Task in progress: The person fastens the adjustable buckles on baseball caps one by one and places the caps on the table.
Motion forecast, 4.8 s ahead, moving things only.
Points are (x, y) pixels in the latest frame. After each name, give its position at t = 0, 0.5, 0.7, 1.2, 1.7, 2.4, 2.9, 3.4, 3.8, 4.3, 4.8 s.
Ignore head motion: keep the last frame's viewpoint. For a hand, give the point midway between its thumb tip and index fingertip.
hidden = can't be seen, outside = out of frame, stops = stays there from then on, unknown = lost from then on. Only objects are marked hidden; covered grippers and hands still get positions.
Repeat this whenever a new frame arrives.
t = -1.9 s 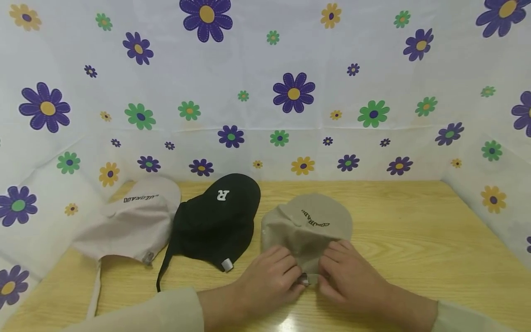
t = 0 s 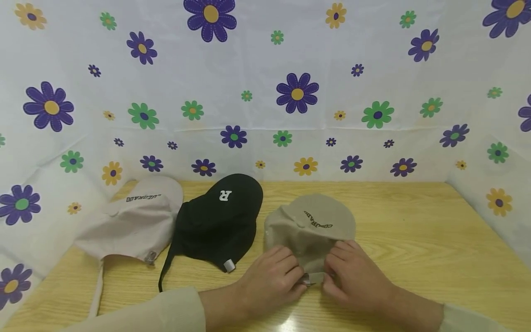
right hand: (317, 269) (319, 268) (319, 268) (320, 268) (320, 267) (323, 266) (324, 266) (328, 264) (326, 262) (304, 267) (306, 269)

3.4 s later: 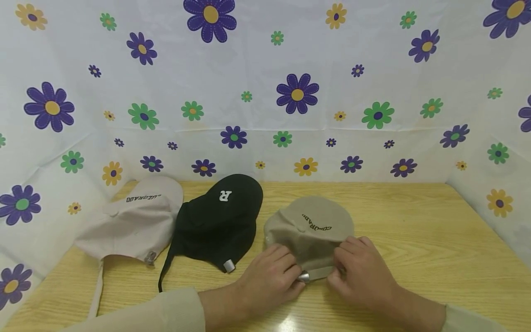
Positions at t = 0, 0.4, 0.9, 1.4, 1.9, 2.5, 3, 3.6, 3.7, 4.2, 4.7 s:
left hand: (290, 270) (288, 269) (289, 269) (290, 270) (290, 268) (285, 262) (288, 262) (295, 265) stops
right hand: (328, 264) (326, 263) (304, 268) (306, 269) (308, 267) (314, 263) (308, 258) (299, 264) (300, 266) (306, 265) (305, 263)

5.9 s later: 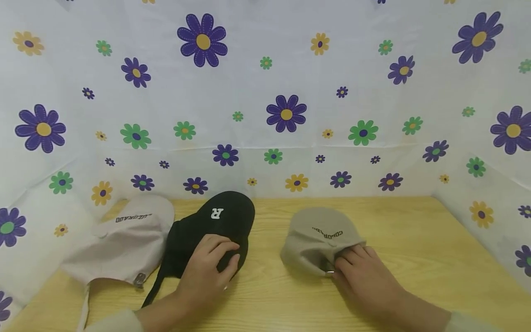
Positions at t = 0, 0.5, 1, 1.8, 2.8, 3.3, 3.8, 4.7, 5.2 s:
khaki baseball cap: (322, 241) (354, 238) (391, 232) (429, 229) (433, 235) stops
black baseball cap with white R: (209, 238) (209, 238) (209, 238) (209, 238) (218, 240) (223, 240) (232, 240) (254, 245) (264, 248)
left hand: (233, 247) (218, 246) (199, 244) (181, 243) (193, 246) (201, 247) (209, 249) (229, 257) (241, 258)
right hand: (322, 266) (351, 260) (383, 252) (417, 247) (390, 257) (376, 259) (364, 260) (342, 262) (331, 266)

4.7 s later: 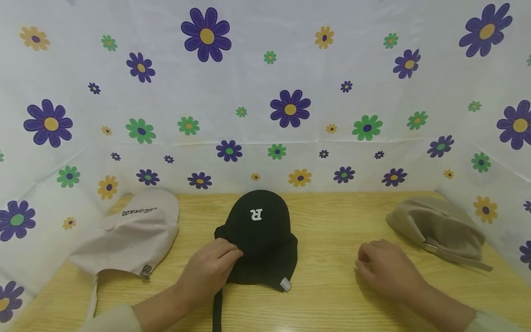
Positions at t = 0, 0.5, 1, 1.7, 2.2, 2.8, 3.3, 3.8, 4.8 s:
black baseball cap with white R: (258, 240) (268, 243) (285, 245) (298, 241) (296, 242) (296, 241) (296, 240) (296, 241) (292, 237)
left hand: (234, 251) (245, 252) (261, 252) (277, 253) (251, 266) (239, 275) (247, 300) (255, 306) (258, 279)
right hand: (344, 257) (334, 261) (325, 264) (318, 269) (312, 275) (314, 281) (308, 280) (306, 278) (304, 269)

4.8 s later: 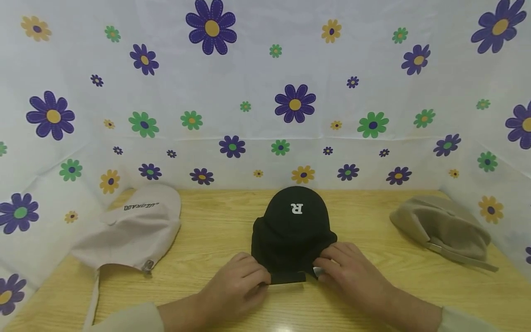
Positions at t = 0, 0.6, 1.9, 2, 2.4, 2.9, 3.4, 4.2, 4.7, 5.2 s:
left hand: (259, 275) (266, 271) (266, 266) (265, 266) (265, 267) (265, 266) (265, 265) (268, 269) stops
right hand: (306, 266) (301, 264) (299, 261) (298, 261) (296, 262) (296, 262) (296, 260) (292, 263) stops

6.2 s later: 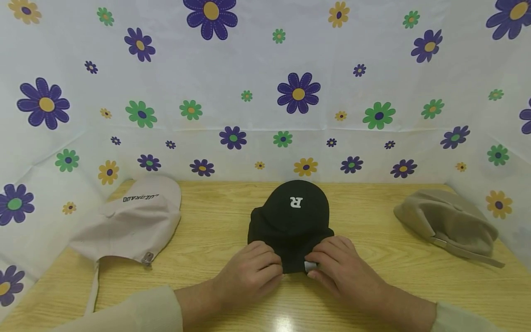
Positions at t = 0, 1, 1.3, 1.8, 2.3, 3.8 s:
left hand: (273, 267) (274, 266) (275, 267) (275, 267) (279, 267) (291, 264)

